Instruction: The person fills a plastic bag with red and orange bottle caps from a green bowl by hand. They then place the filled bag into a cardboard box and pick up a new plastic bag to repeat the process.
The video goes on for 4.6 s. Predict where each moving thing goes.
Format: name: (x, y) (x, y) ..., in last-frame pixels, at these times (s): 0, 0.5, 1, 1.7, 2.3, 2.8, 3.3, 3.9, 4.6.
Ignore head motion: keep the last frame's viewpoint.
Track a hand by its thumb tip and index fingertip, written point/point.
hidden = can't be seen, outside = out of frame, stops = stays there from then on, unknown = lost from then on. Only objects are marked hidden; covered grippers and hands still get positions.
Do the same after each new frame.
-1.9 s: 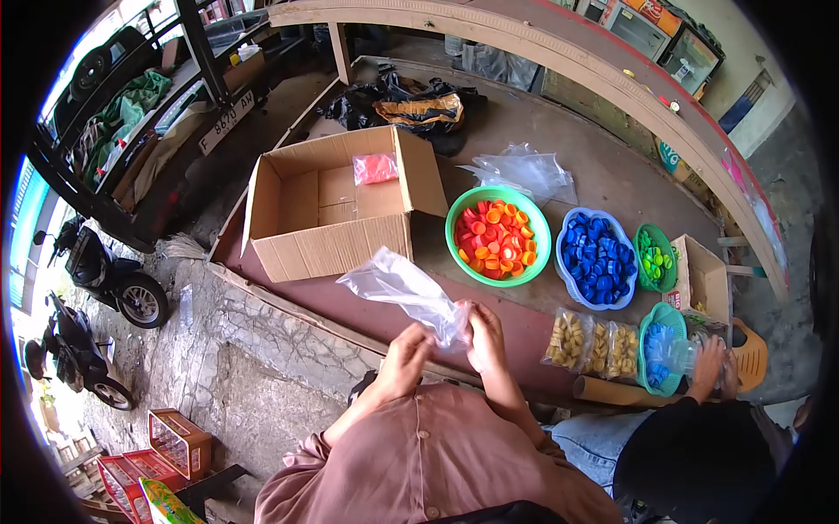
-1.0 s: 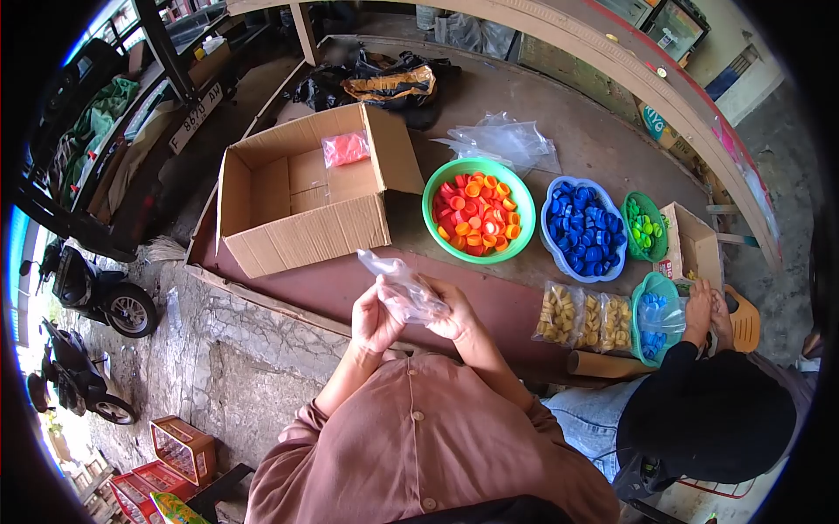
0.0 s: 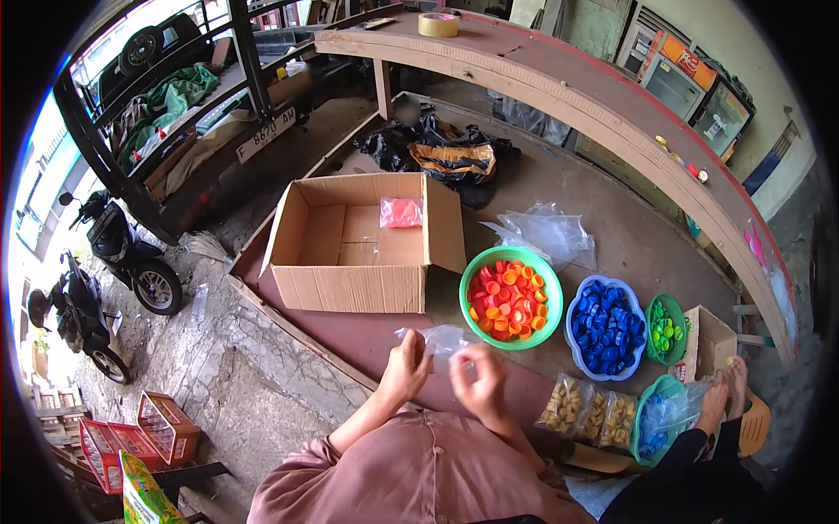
clear plastic bag: (439, 343) (436, 339) (423, 365) (416, 331) (429, 334) stops
red bottle cap: hidden hidden hidden hidden hidden hidden (529, 322) (437, 318) hidden
left hand: (428, 350)/(421, 348) (437, 370)/(440, 344) (430, 382)/(449, 332) (406, 350)/(420, 308) (423, 351)/(434, 310) (421, 351)/(430, 314) stops
right hand: (459, 358)/(460, 353) (452, 372)/(459, 360) (422, 363)/(443, 363) (507, 313)/(504, 298) (445, 330)/(453, 318) (527, 315)/(531, 307) (537, 317)/(537, 314) (444, 323)/(444, 313) (516, 300)/(518, 300)

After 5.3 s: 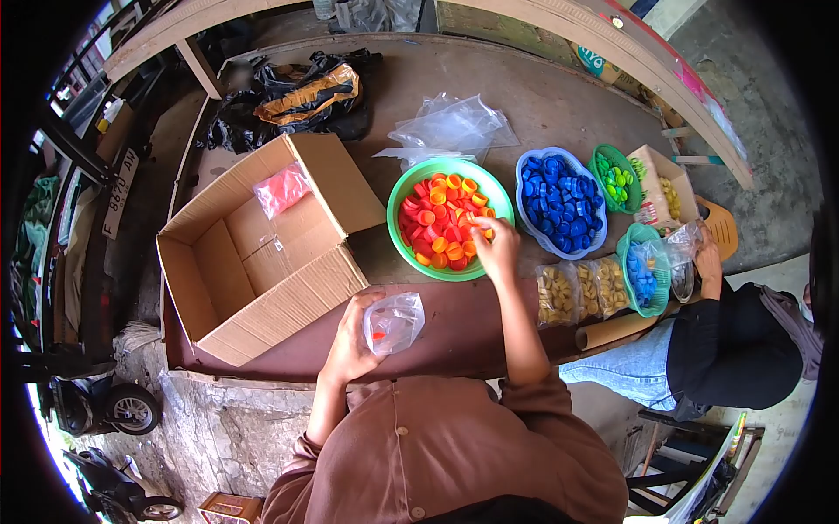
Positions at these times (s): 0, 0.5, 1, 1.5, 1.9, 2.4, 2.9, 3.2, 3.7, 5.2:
orange bottle cap: hidden hidden hidden hidden (469, 251) (390, 320) (400, 324) (394, 322) hidden hidden
right hand: (475, 228)/(478, 222) (469, 234)/(468, 229) (468, 251)/(469, 247) (460, 254)/(463, 235) (457, 250)/(470, 215) (404, 330)/(394, 302) (400, 338)/(397, 321) (396, 339)/(395, 312) (478, 243)/(486, 241) (440, 263)/(442, 245)

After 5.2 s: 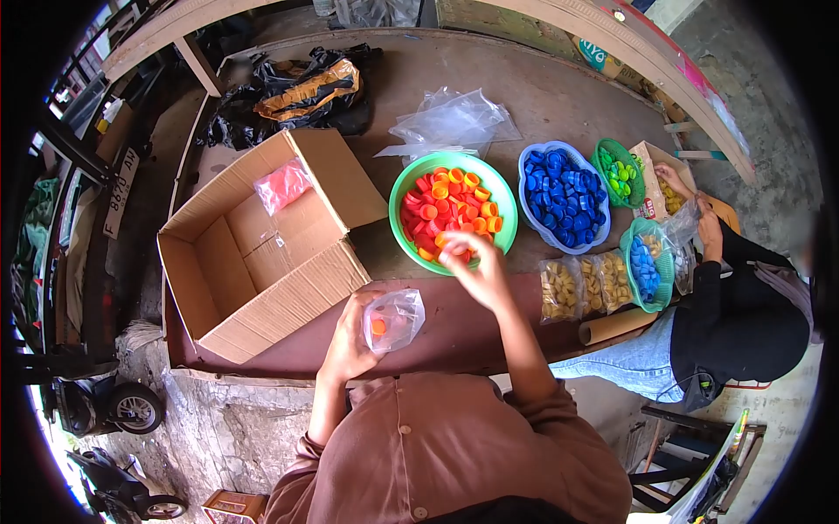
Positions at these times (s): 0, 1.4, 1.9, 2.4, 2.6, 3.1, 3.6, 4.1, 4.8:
orange bottle cap: hidden (465, 225) (436, 283) hidden hidden hidden hidden hidden hidden
red bottle cap: hidden hidden hidden hidden hidden (470, 219) (417, 319) hidden hidden
right hand: (443, 257)/(444, 239) (462, 225)/(471, 220) (435, 294)/(446, 287) (479, 236)/(487, 226) (471, 220)/(481, 210) (464, 222)/(473, 216) (419, 326)/(418, 310) (479, 206)/(476, 196) (479, 212)/(480, 210)

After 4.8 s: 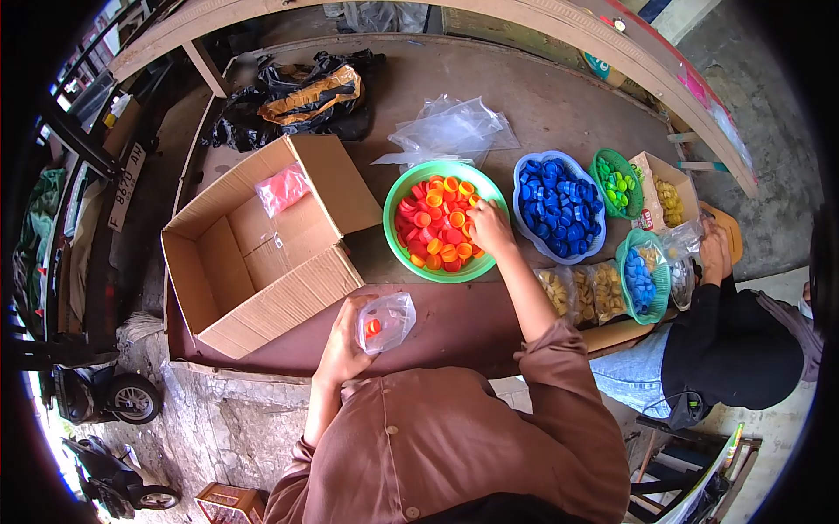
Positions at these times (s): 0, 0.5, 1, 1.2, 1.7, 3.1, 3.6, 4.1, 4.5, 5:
red bottle cap: hidden hidden (475, 221) (504, 208) hidden hidden hidden hidden hidden hidden
red bottle cap: hidden hidden hidden hidden hidden hidden hidden hidden (438, 216) (379, 307)
right hand: (473, 221)/(474, 218) (466, 222)/(468, 215) (462, 221)/(469, 207) (492, 206)/(502, 198) (482, 216)/(482, 211) (390, 317)/(388, 286) (434, 212)/(435, 207) (402, 271)/(400, 263) (437, 216)/(440, 212) (393, 312)/(389, 300)

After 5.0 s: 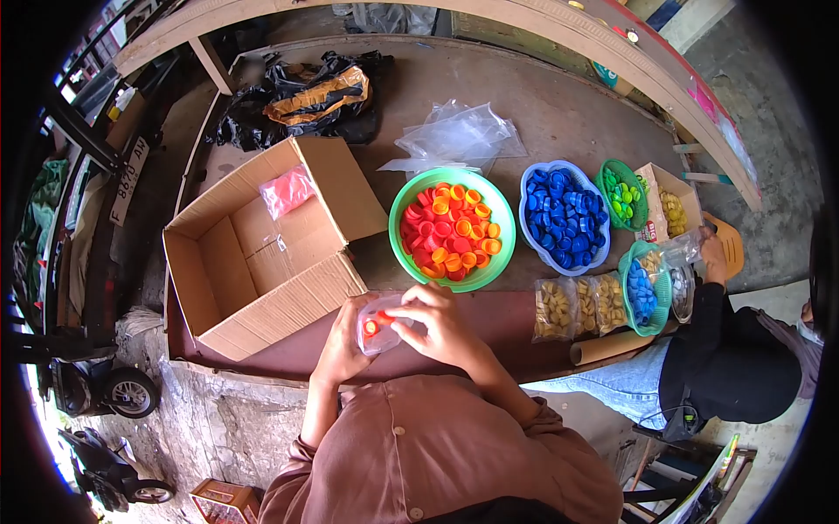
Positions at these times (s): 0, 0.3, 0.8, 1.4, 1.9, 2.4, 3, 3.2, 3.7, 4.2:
right hand: (397, 323)/(394, 311) (459, 227)/(463, 222) (466, 231)/(462, 227) (486, 218)/(490, 206) (429, 217)/(435, 212) (438, 251)/(432, 249) (440, 208)/(449, 186) (431, 226)/(435, 211) (447, 190)/(455, 191) (443, 224)/(434, 224)

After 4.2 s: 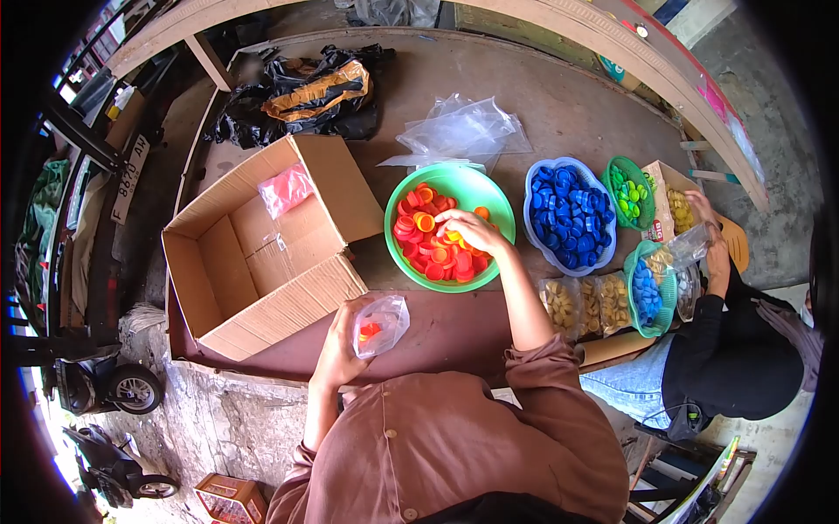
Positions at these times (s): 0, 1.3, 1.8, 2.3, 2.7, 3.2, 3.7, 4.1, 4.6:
orange bottle cap: hidden hidden (466, 246) (399, 324) hidden hidden hidden hidden hidden
right hand: (446, 223)/(436, 223) (457, 236)/(456, 228) (450, 251)/(446, 253) (395, 332)/(384, 318) (394, 344)/(393, 334) (451, 257)/(452, 253) (434, 261)/(427, 258) (434, 255)/(433, 252) (395, 332)/(389, 324)

